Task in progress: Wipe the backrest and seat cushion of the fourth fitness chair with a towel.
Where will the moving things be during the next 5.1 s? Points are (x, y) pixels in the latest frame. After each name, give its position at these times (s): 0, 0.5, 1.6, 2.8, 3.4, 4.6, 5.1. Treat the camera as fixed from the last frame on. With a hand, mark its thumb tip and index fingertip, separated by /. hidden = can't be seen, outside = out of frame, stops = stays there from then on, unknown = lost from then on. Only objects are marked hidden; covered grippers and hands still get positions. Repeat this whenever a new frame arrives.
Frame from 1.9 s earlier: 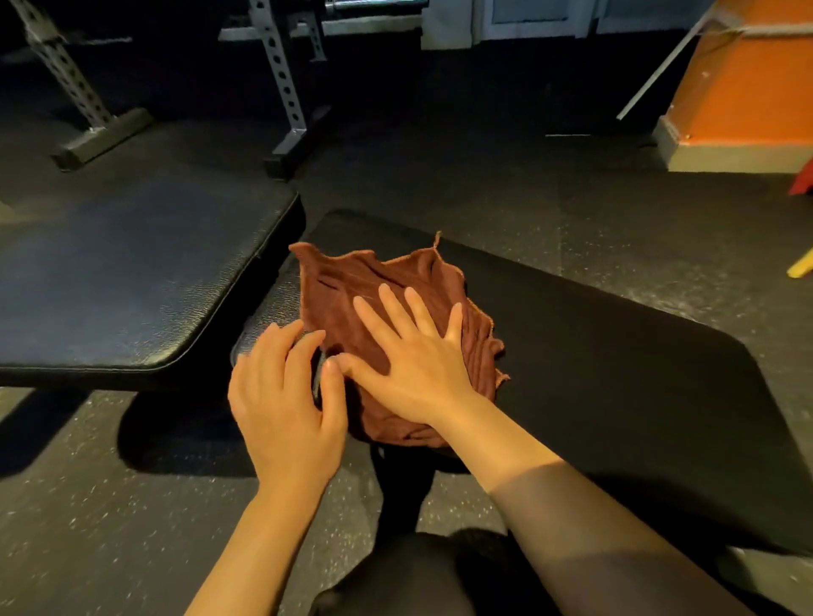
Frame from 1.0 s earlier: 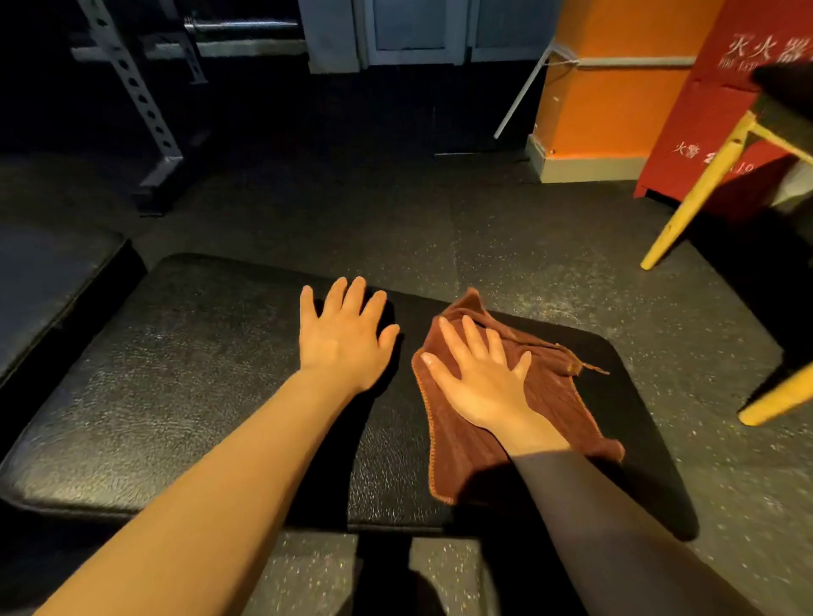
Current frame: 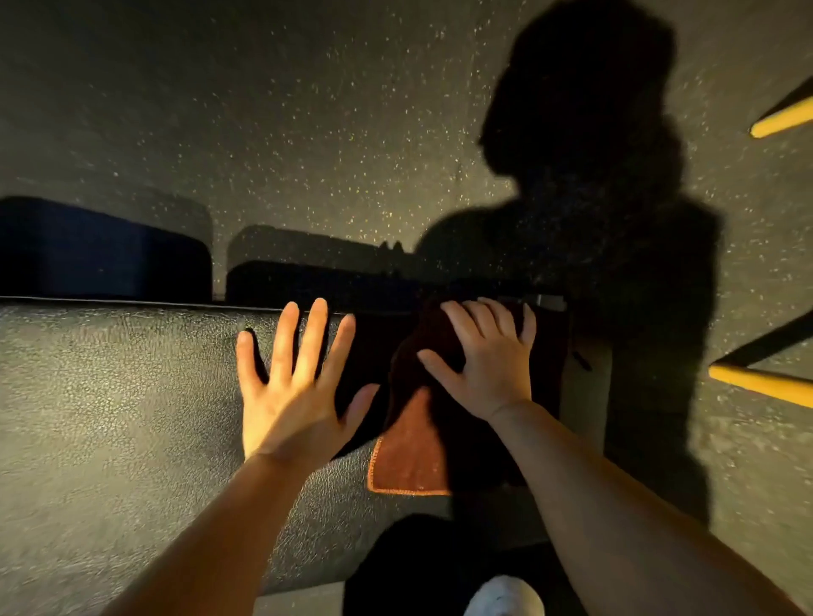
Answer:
brown towel: (460, 400) (494, 399) (524, 389) (370, 333) (104, 335) (10, 390) (5, 431)
left hand: (366, 382)/(339, 317) (429, 391)/(367, 322) (512, 393)/(430, 326) (240, 387)/(113, 324) (118, 460)/outside (112, 527)/outside (167, 554)/outside
right hand: (422, 348)/(444, 311) (479, 353)/(486, 307) (517, 348)/(520, 311) (360, 374)/(333, 304) (43, 361)/outside (75, 488)/outside (75, 489)/outside

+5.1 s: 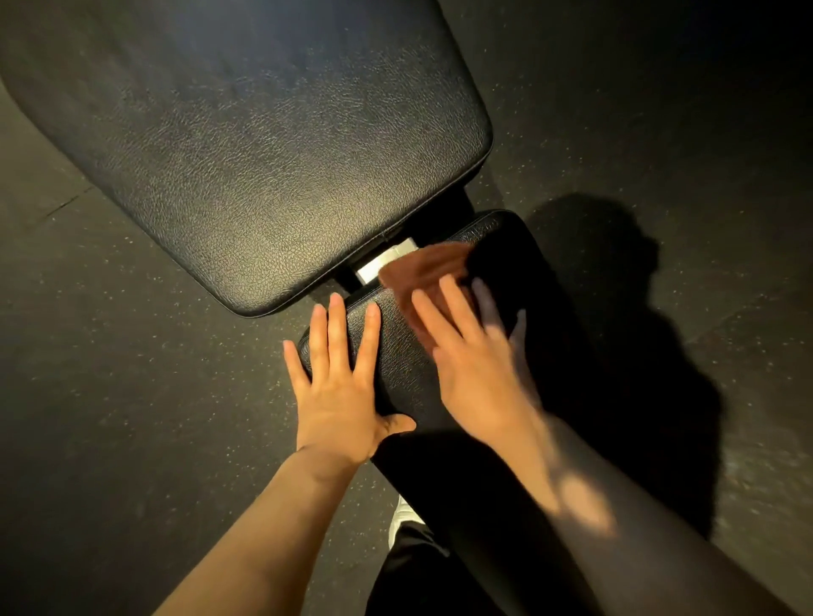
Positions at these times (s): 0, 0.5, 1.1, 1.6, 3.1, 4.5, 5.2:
brown towel: (445, 290) (499, 366) outside outside (263, 236) (124, 140) (185, 170)
left hand: (417, 434)/(359, 299) (376, 401)/(362, 310) (423, 591)/(429, 600) outside/(204, 590) (163, 199)/(190, 160) (1, 189)/outside (12, 178)/outside
right hand: (439, 356)/(420, 292) (470, 422)/(476, 350) outside outside/(420, 592) (223, 291)/(207, 213) (102, 177)/(19, 87) (159, 218)/(114, 132)

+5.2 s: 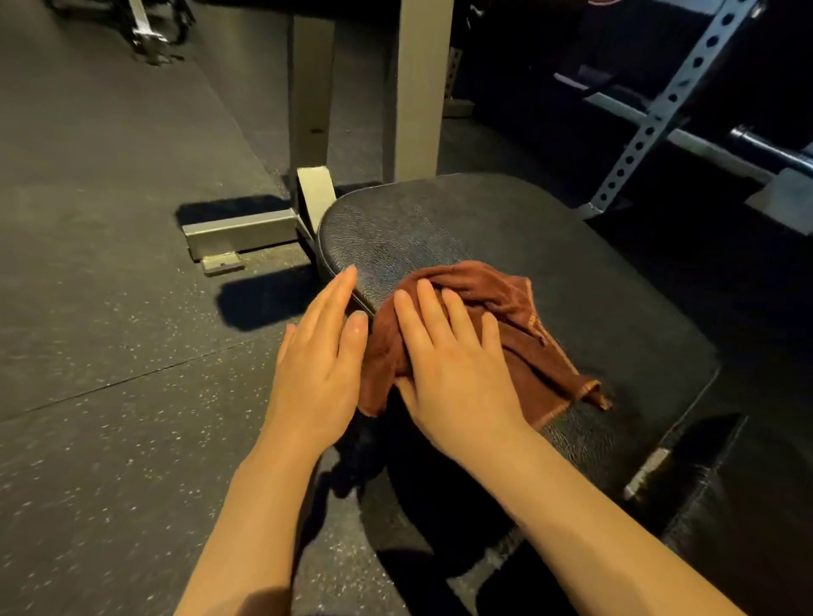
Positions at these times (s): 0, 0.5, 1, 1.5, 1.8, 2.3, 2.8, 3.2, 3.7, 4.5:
brown towel: (473, 340) (498, 388) (616, 425) (620, 385) (645, 351) (642, 369) (656, 347) (636, 380) (657, 346) (634, 353)
left hand: (365, 312)/(362, 263) (400, 344)/(390, 296) (534, 392)/(519, 363) (577, 349)/(543, 298) (578, 352)/(542, 301) (570, 362)/(535, 302) (563, 357)/(536, 304) (564, 361)/(539, 298) (563, 359)/(534, 311) (518, 361)/(509, 338)
right hand: (402, 387)/(408, 300) (476, 467)/(432, 396) (593, 460)/(576, 355) (588, 354)/(609, 324) (617, 312)/(633, 293) (613, 333)/(626, 312) (644, 304)/(668, 292) (573, 370)/(600, 333) (624, 298)/(653, 289) (580, 314)/(605, 290)

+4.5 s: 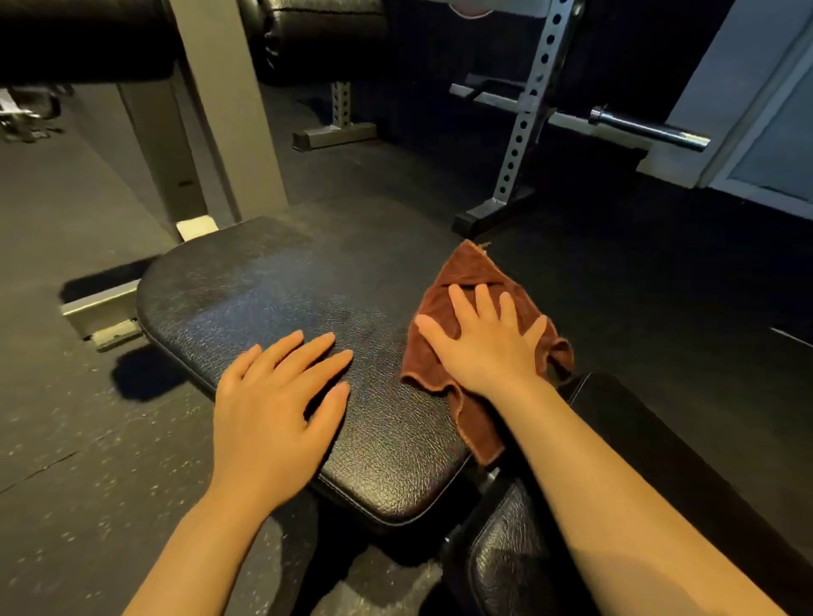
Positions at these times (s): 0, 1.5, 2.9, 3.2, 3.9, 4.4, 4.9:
brown towel: (480, 340) (261, 327) (179, 305) (196, 292) (195, 320) (205, 287) (258, 324)
left hand: (340, 380)/(346, 357) (118, 395)/(130, 384) (223, 340)/(247, 312) (228, 261)/(222, 236) (259, 349)/(276, 317) (261, 287)/(272, 261) (255, 329)/(277, 297)
right hand: (417, 316)/(451, 286) (181, 384)/(199, 291) (257, 377)/(286, 318) (260, 381)/(270, 324) (265, 380)/(287, 319) (271, 369)/(289, 317) (287, 357)/(288, 321)

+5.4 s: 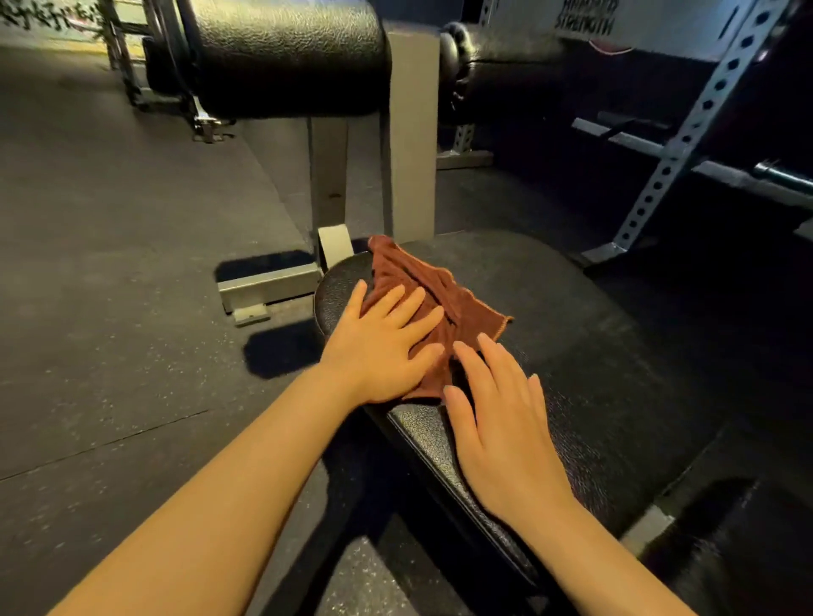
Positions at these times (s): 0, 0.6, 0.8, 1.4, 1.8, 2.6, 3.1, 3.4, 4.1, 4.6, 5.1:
brown towel: (422, 318) (495, 357) (495, 358) (551, 294) (489, 320) (478, 261) (511, 258) (444, 257) (506, 289) (425, 277) (456, 264)
left hand: (441, 341)/(443, 302) (506, 326)/(513, 302) (446, 312)/(431, 266) (436, 329)/(429, 310) (407, 318)/(410, 278) (413, 318)/(410, 304) (406, 311)/(411, 304) (402, 311)/(406, 307) (403, 314)/(387, 291) (398, 310)/(380, 284) (396, 314)/(382, 281)
right hand: (455, 389)/(453, 338) (548, 319)/(564, 275) (452, 332)/(492, 307) (510, 275)/(544, 258) (445, 313)/(454, 286) (426, 248)/(457, 232) (485, 236)/(503, 230) (387, 241)/(420, 231) (476, 296)/(467, 268) (404, 263)/(384, 246) (429, 254)/(423, 244)

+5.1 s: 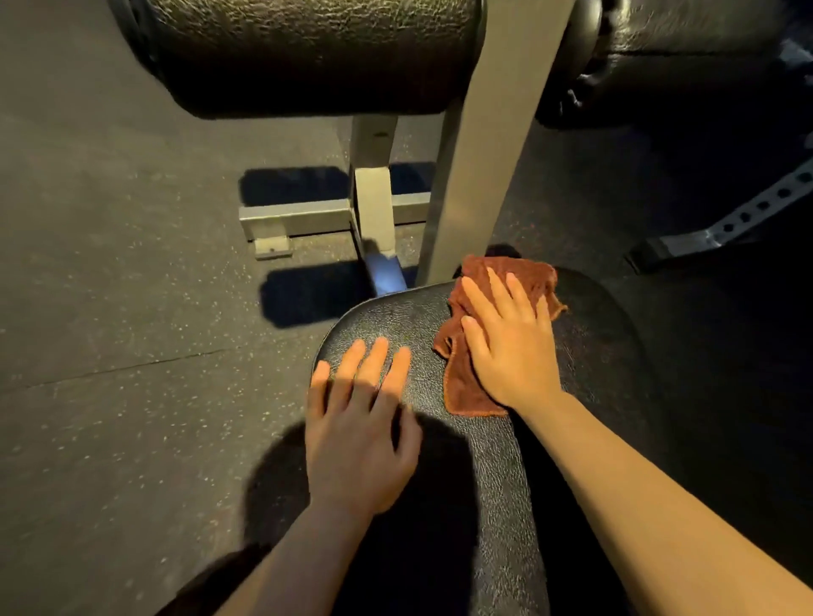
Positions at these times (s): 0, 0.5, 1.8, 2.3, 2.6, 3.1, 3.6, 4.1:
brown towel: (495, 330) (500, 324) (454, 324) (474, 319) (528, 307) (596, 332) (607, 350) (628, 360)
left hand: (404, 405)/(399, 349) (423, 420)/(409, 355) (436, 443)/(377, 337) (441, 425)/(397, 306) (515, 358)/(509, 262) (479, 411)/(499, 292) (488, 420)/(510, 281) (587, 313)/(584, 277)
right hand: (465, 317)/(464, 282) (466, 325)/(471, 285) (426, 303)/(426, 301) (456, 304)/(460, 293) (512, 295)/(514, 289) (573, 318)/(602, 299) (576, 335)/(599, 300) (614, 326)/(629, 319)

